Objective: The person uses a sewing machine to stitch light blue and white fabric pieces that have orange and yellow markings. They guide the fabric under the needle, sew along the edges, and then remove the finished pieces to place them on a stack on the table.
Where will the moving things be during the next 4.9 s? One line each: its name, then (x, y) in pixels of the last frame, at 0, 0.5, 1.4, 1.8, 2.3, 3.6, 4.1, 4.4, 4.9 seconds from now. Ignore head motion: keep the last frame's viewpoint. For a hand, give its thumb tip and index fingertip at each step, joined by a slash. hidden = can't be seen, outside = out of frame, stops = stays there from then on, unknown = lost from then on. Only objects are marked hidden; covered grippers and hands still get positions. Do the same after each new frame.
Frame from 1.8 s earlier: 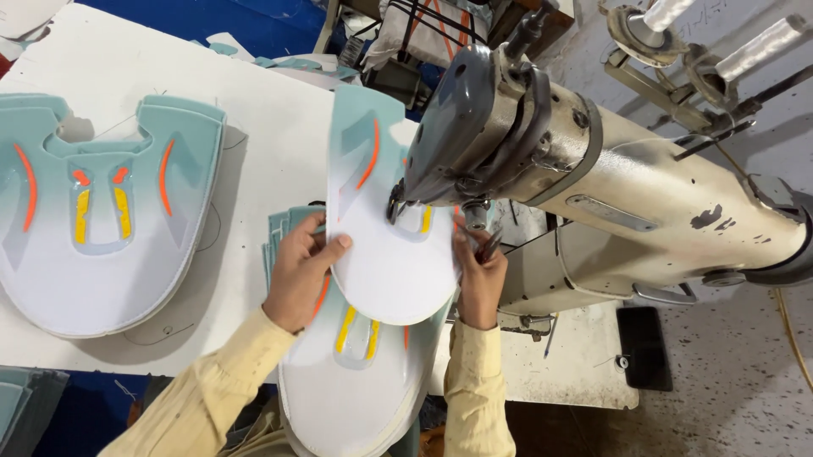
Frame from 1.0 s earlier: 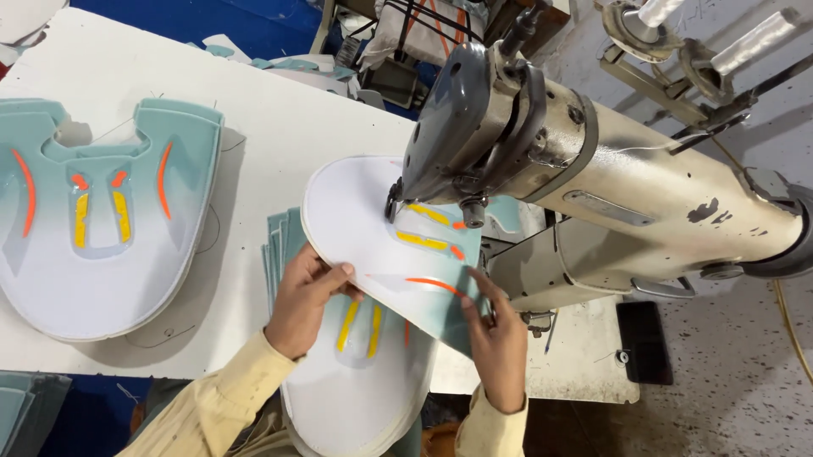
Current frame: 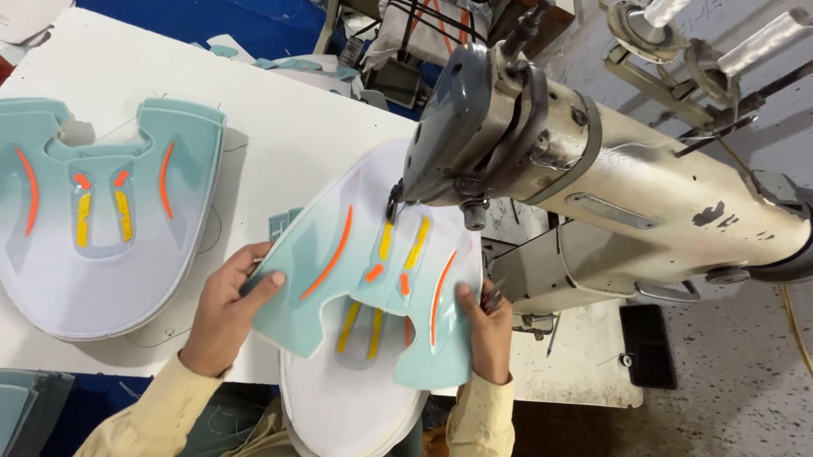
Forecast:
teal and white shoe upper: (394, 260) (388, 221) (380, 205) (380, 205) (380, 205) (380, 205) (366, 166) (385, 126) (386, 111)
teal and white shoe upper: (356, 368) (356, 368) (330, 370) (348, 372) (367, 364) (394, 273) (409, 267) stops
small metal thread snips: (493, 297) (507, 255) (441, 373) (442, 375) (473, 364) hidden hidden hidden hidden
left hand: (282, 277)/(287, 252) (292, 235)/(297, 214) (311, 377)/(268, 317) (320, 379)/(282, 312) (308, 357)/(285, 308) (353, 256)/(350, 240) (322, 123)/(327, 117) (344, 138)/(357, 99) (340, 126)/(351, 84)
right hand: (460, 286)/(455, 282) (485, 250)/(475, 244) (413, 363)/(425, 342) (420, 364)/(431, 341) (444, 364)/(437, 337) (500, 262)/(485, 261) (477, 211)/(480, 201) (440, 194)/(435, 177) (443, 176)/(443, 150)

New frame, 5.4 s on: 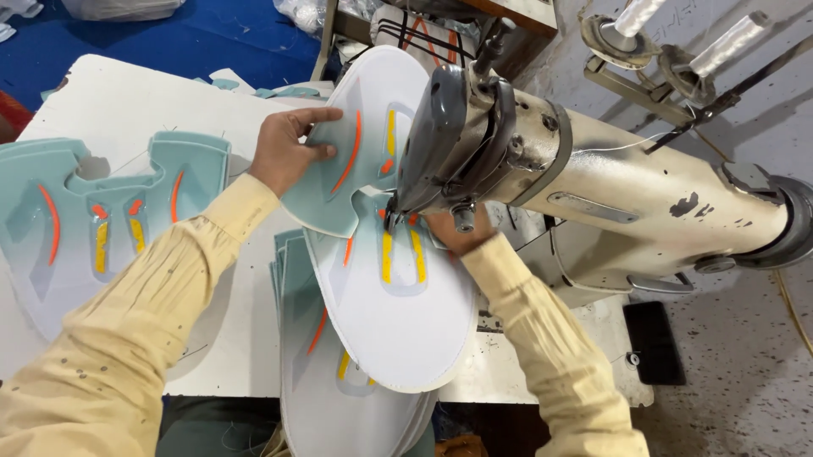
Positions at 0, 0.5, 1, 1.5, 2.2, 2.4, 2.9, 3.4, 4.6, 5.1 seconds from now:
teal and white shoe upper: (372, 142) (300, 140) stops
teal and white shoe upper: (400, 277) (400, 277) (388, 250) (387, 223) (407, 232) (401, 246) (390, 242) (404, 250) (378, 216) (374, 208)
teal and white shoe upper: (337, 387) (337, 387) (337, 387) (337, 387) (337, 387) (337, 387) (337, 387) (337, 387) (337, 387) (365, 361)
small metal thread snips: hidden (498, 249) (496, 257) (493, 235) (474, 323) (448, 355) (484, 323) (425, 369) (498, 268) (448, 408)
left hand: (332, 154)/(341, 114) (308, 275)/(299, 252) (359, 316)/(356, 282) (362, 277)/(361, 252) (354, 290)/(355, 269) (366, 302)/(371, 292) (349, 276)/(357, 272) (374, 355)/(375, 328) (295, 236)/(302, 222) (321, 396)/(297, 343)
right hand: (409, 185)/(406, 159) (471, 248)/(496, 221) (457, 255)/(458, 243) (460, 237)/(462, 221) (439, 307)/(443, 294) (429, 334)/(436, 313) (463, 312)/(467, 284) (415, 357)/(423, 321) (480, 265)/(473, 263) (432, 390)/(447, 363)

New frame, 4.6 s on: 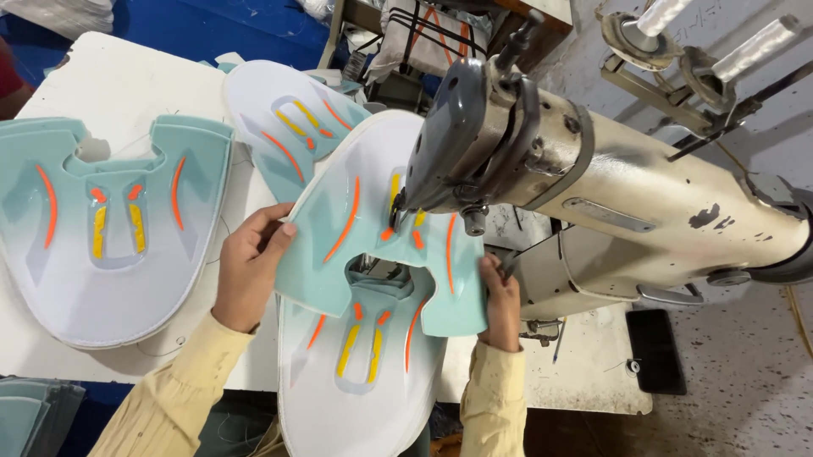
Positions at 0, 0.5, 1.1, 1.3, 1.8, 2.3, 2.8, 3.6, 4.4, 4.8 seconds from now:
teal and white shoe upper: (387, 222) (383, 214) (383, 214) (383, 214) (383, 214) (383, 214) (399, 152) (323, 126) stops
teal and white shoe upper: (360, 355) (362, 360) (388, 346) (390, 330) (397, 299) (407, 276) (407, 276) (396, 271) (394, 222) (404, 225)
small metal thread snips: (503, 268) (444, 408) (496, 353) (496, 333) (502, 294) hidden hidden (500, 278) (493, 240) (492, 273)
left hand: (293, 228)/(301, 213) (315, 392)/(292, 337) (330, 332)/(336, 298) (337, 316)/(342, 289) (349, 281)/(347, 252) (251, 159)/(270, 150) (349, 149)/(356, 110) (341, 313)/(343, 279) (347, 253)/(349, 227) (340, 260)/(345, 237)
right hand: (485, 264)/(477, 261) (428, 388)/(445, 362) (457, 337)/(456, 311) (462, 322)/(460, 303) (468, 281)/(465, 267) (547, 217)/(542, 213) (447, 210)/(452, 179) (459, 274)/(462, 256) (461, 237)/(463, 225) (455, 262)/(459, 255)

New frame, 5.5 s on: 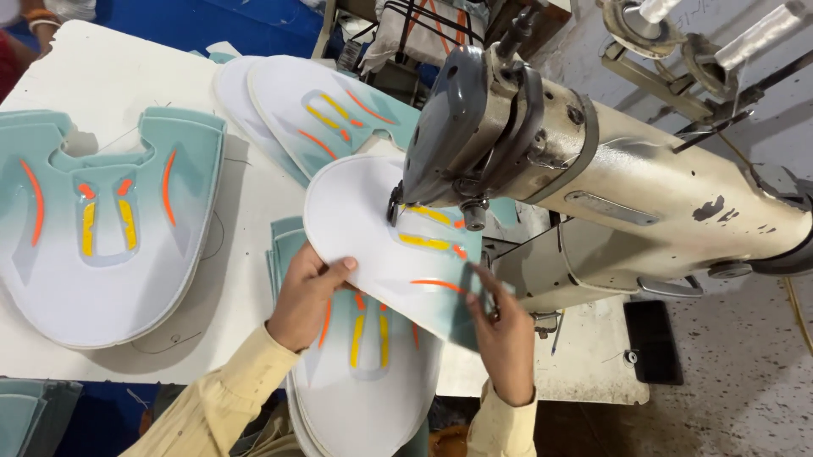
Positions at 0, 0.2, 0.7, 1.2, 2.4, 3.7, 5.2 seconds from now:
teal and white shoe upper: (409, 244) (405, 245) (388, 263) (387, 254) (378, 207) (378, 207) (376, 113)
teal and white shoe upper: (366, 355) (366, 355) (366, 355) (366, 355) (376, 356) (399, 274) (393, 262)
small metal thread snips: (489, 308) (468, 329) (505, 314) (489, 288) (460, 374) (496, 275) hidden
left hand: (351, 255)/(356, 235) (343, 251)/(351, 233) (298, 302)/(303, 275) (295, 263)/(299, 244) (330, 360)/(333, 319) (347, 241)/(345, 234) (331, 128)/(341, 84)
right hand: (476, 293)/(483, 267) (449, 315)/(461, 288) (493, 301)/(496, 290) (462, 278)/(457, 275) (436, 357)/(451, 341) (459, 270)/(459, 252) (419, 176)/(417, 153)

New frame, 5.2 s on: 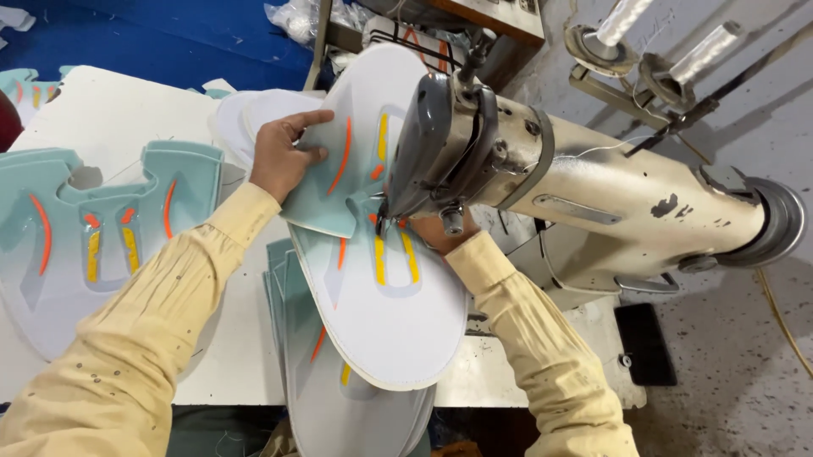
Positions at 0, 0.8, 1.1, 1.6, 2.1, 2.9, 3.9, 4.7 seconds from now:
teal and white shoe upper: (366, 140) (263, 116) stops
teal and white shoe upper: (387, 279) (381, 268) (385, 247) (397, 246) (393, 262) (377, 280) (374, 225) (374, 225)
teal and white shoe upper: (343, 400) (343, 400) (343, 400) (343, 400) (343, 400) (343, 400) (343, 400) (373, 352)
small metal thread snips: hidden (482, 273) (482, 249) (472, 302) (485, 334) (482, 313) (438, 394) (485, 354)
left hand: (325, 155)/(333, 114) (341, 319)/(344, 287) (348, 287)/(349, 260) (329, 268)/(331, 242) (338, 282)/(347, 271) (291, 317)/(301, 299) (294, 366)/(270, 328) (329, 333)/(332, 306)
right hand: (410, 196)/(407, 175) (445, 269)/(446, 253) (448, 246)/(446, 232) (434, 288)/(442, 273) (472, 313)/(474, 297) (472, 313)/(477, 300) (425, 377)/(437, 354) (449, 342)/(447, 322)

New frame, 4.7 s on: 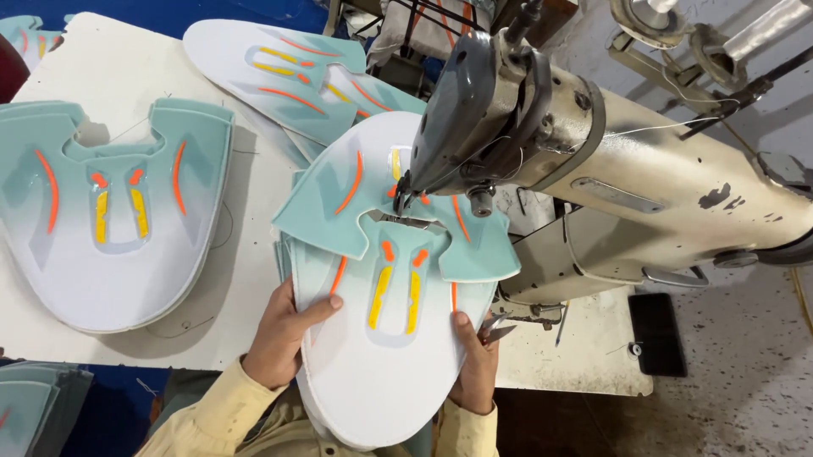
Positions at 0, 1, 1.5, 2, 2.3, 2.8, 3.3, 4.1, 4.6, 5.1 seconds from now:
teal and white shoe upper: (391, 190) (391, 190) (372, 138) (366, 82) (300, 75) stops
teal and white shoe upper: (391, 317) (411, 254) (404, 251) (404, 251) (404, 251) (388, 235) (396, 211) (410, 232) (415, 240) (392, 255)
small metal thread snips: (494, 330) hidden hidden hidden (504, 232) (493, 238) (493, 226) (505, 318) (427, 340) (494, 295)
left hand: (338, 300)/(341, 274) (309, 217)/(321, 203) (342, 129)/(348, 100) (331, 96)/(326, 54) (322, 241)/(292, 199) (349, 284)/(350, 254) (348, 237)/(351, 218) (355, 261)/(361, 252) (381, 330)/(383, 300) (296, 269)/(304, 252)
right hand: (458, 315)/(456, 296) (522, 247)/(493, 246) (445, 192)/(453, 173) (414, 162)/(423, 121) (480, 225)/(512, 197) (461, 237)/(459, 228) (463, 225)/(462, 221) (491, 293)/(496, 275) (415, 333)/(431, 300) (463, 288)/(463, 284)

